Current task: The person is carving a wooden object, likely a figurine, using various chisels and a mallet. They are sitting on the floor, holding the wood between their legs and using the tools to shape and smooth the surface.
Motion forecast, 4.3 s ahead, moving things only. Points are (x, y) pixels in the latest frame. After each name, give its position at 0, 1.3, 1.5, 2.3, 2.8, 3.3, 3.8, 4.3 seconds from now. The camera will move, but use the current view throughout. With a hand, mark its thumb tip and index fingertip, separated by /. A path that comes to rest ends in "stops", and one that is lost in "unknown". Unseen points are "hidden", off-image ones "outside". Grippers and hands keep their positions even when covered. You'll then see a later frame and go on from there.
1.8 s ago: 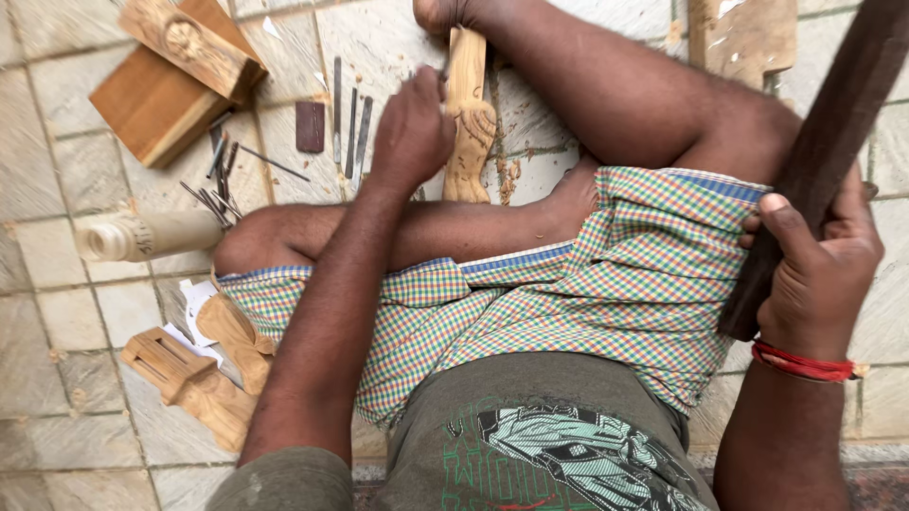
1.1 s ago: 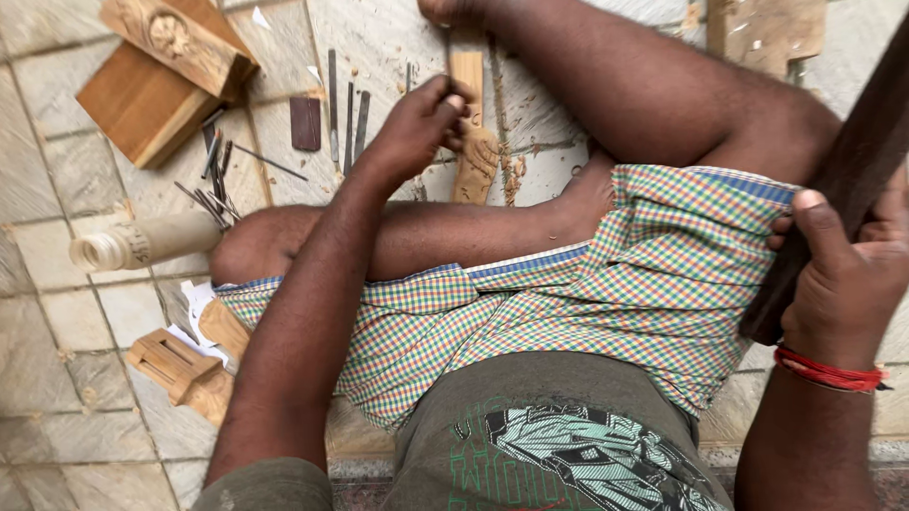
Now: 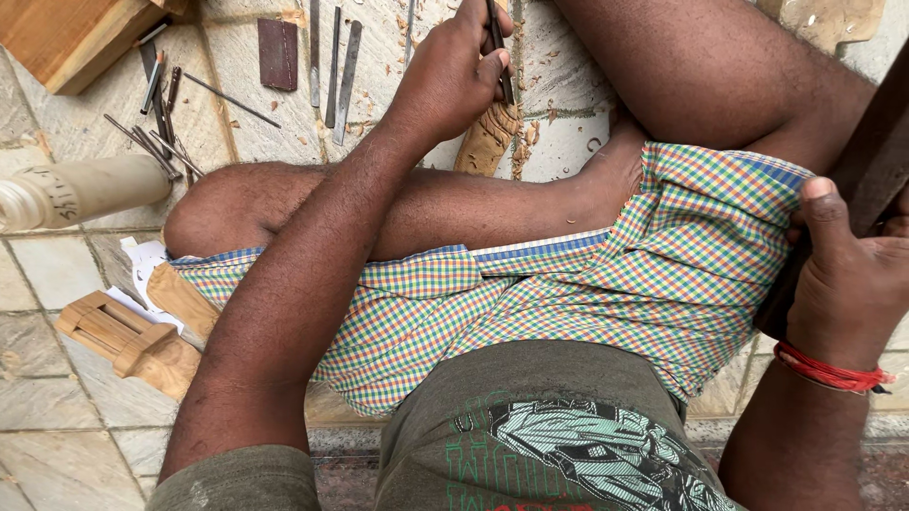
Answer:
thin dark metal chisel: (498, 50) (500, 50) (501, 51) (507, 61) (516, 66) (520, 68) (529, 65) (536, 61)
dark wooden mallet bar: (852, 177) (716, 48) (737, 4) (730, 19) (726, 27) (666, 58) (649, 78) (633, 83)
left hand: (507, 50)/(501, 20) (507, 45)/(500, 17) (506, 49)/(499, 24) (511, 59)/(506, 46) (519, 62)/(522, 43) (528, 71)/(525, 54) (532, 81)/(531, 59) (534, 83)/(529, 61)
right hand: (813, 197)/(856, 178) (683, 101)/(737, 17) (671, 21)/(701, 23) (670, 24)/(700, 11) (669, 76)/(696, 34) (649, 123)/(693, 21) (636, 160)/(694, 56) (613, 168)/(693, 60)

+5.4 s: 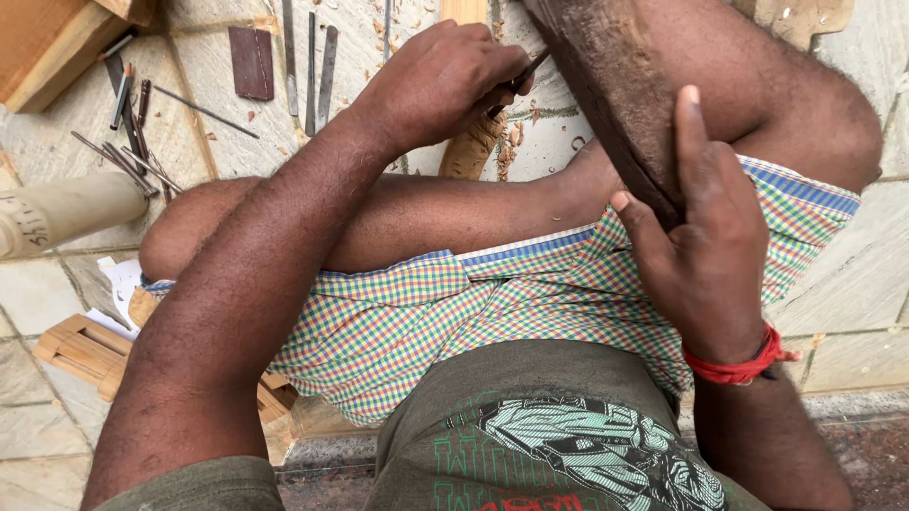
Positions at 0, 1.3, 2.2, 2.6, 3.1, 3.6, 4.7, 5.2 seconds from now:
thin dark metal chisel: (520, 80) (492, 57) (503, 58) (503, 69) (510, 72) (534, 63) outside outside
dark wooden mallet bar: (614, 97) (723, 122) (666, 51) (648, 43) (665, 72) (666, 92) (814, 269) (842, 267)
left hand: (513, 93)/(514, 79) (493, 69)/(491, 39) (503, 72)/(498, 49) (503, 76)/(496, 48) (508, 85)/(505, 56) (511, 90)/(511, 64) (352, 40)/(345, 18) (333, 45)/(314, 44)
right hand: (620, 196)/(695, 105) (682, 196)/(761, 104) (638, 101)/(681, 12) (646, 88)/(682, 50) (632, 120)/(699, 25) (633, 171)/(721, 77) (857, 215)/(857, 211) (804, 273)/(866, 283)

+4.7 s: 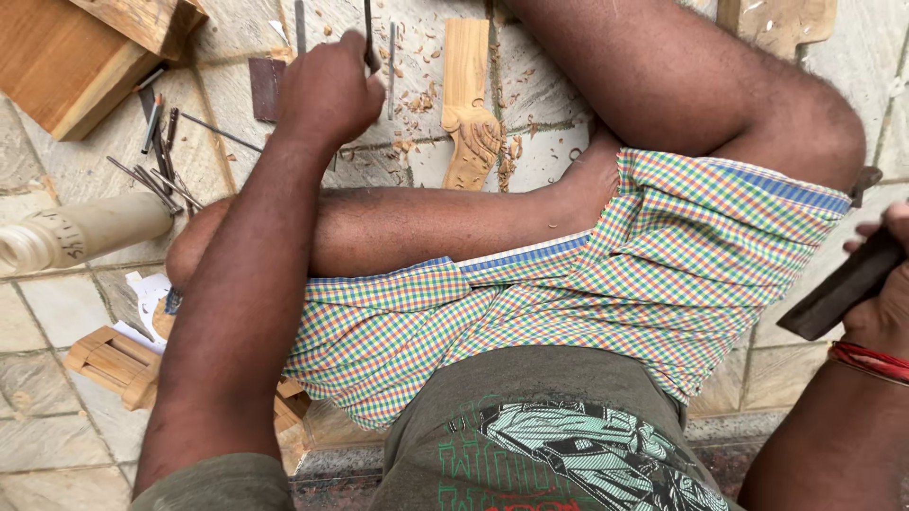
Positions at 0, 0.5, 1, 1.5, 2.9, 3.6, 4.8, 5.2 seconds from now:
carved wooden paw-shaped leg: (470, 116) (470, 116) (482, 109) (368, 17) (441, 90) (424, 112) (423, 89) (428, 101)
thin dark metal chisel: (369, 35) (351, 49) (372, 96) stops
dark wooden mallet bar: (849, 284) (879, 278) (870, 279) outside stops
folded maroon sandpaper: (266, 88) (266, 88) (266, 88) hidden (232, 141) (434, 120) (335, 123) (375, 127)
left hand: (369, 84)/(363, 66) (354, 89)/(338, 89) (506, 75)/(441, 59) outside (528, 176)/(518, 158) (516, 187)/(404, 146) (514, 194)/(408, 134) (516, 195)/(409, 137)
right hand: (895, 225)/(895, 221) (847, 289)/outside (861, 282)/outside outside (306, 124)/(266, 126) (557, 48)/(568, 50) (428, 116)/(433, 93) (440, 116)/(458, 104)

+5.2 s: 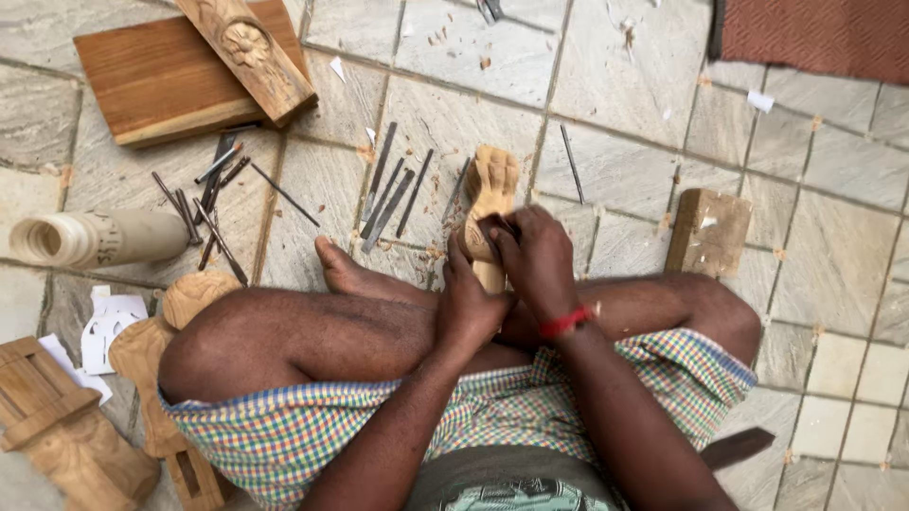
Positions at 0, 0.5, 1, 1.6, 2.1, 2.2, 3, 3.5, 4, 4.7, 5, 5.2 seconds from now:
folded maroon sandpaper: (493, 229) (485, 218) (475, 209) (493, 220) (511, 224) (505, 225) (536, 182) (532, 241) (511, 249) (515, 251) (505, 250) (502, 261)
left hand: (519, 290)/(447, 231) (519, 289)/(448, 231) (519, 279)/(452, 230) (517, 290)/(451, 228) (517, 292)/(453, 230) (520, 290)/(452, 229) (513, 291)/(454, 229) (512, 269)/(506, 238) (499, 265)/(509, 255) (514, 269)/(490, 231) (480, 264)/(467, 224) (498, 265)/(487, 240)
right hand: (492, 228)/(502, 224) (487, 219)/(498, 219) (476, 216)/(489, 217) (490, 219)/(501, 217) (505, 221)/(512, 215) (502, 222)/(516, 214) (535, 178)/(532, 171) (552, 251)/(533, 227) (514, 283)/(529, 238) (538, 266)/(541, 231) (548, 254)/(549, 226) (543, 263)/(549, 230)

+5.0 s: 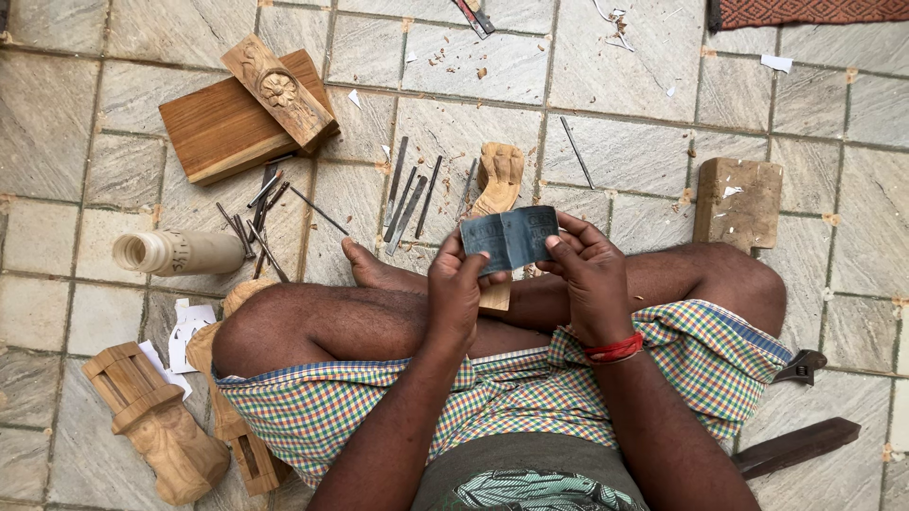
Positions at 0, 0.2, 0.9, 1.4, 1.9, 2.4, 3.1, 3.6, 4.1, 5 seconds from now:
folded maroon sandpaper: (510, 238) (507, 248) (489, 245) (493, 240) (478, 235) (487, 229) (590, 207) (567, 193) (549, 201) (531, 229)
cream plastic bottle: (179, 253) (179, 253) (179, 253) (179, 253) (179, 253) (179, 253) (182, 249) (212, 264) (169, 267) (190, 267)
left hand: (486, 252)/(474, 218) (503, 252)/(493, 231) (486, 237)/(492, 224) (492, 238)/(485, 233) (477, 224)/(450, 198) (477, 221)/(478, 201) (227, 248)/(134, 246) (232, 264)/(157, 252) (205, 261)/(147, 262) (498, 233)/(485, 204)
right hand: (550, 238)/(551, 214) (544, 246)/(550, 217) (502, 262)/(513, 224) (542, 238)/(534, 207) (505, 260)/(506, 228) (499, 265)/(504, 226) (584, 202)/(603, 200) (575, 207)/(595, 203) (579, 200)/(593, 173) (532, 246)/(534, 234)

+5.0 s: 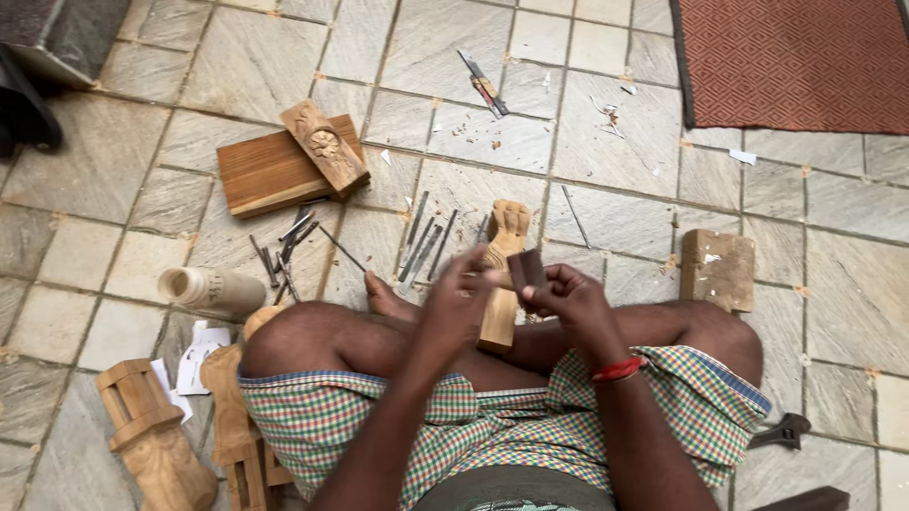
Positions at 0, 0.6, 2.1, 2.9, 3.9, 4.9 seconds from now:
folded maroon sandpaper: (527, 275) (532, 287) (499, 243) (525, 282) (510, 277) (518, 278)
left hand: (499, 275)/(488, 250) (524, 305)/(531, 297) (522, 312)/(468, 265) (525, 312)/(473, 267) (525, 319)/(469, 271) (532, 324)/(469, 273)
right hand: (527, 291)/(529, 281) (554, 290)/(549, 274) (493, 242)/(515, 230) (516, 276)/(526, 274) (508, 262)/(526, 265) (522, 268)/(536, 269)

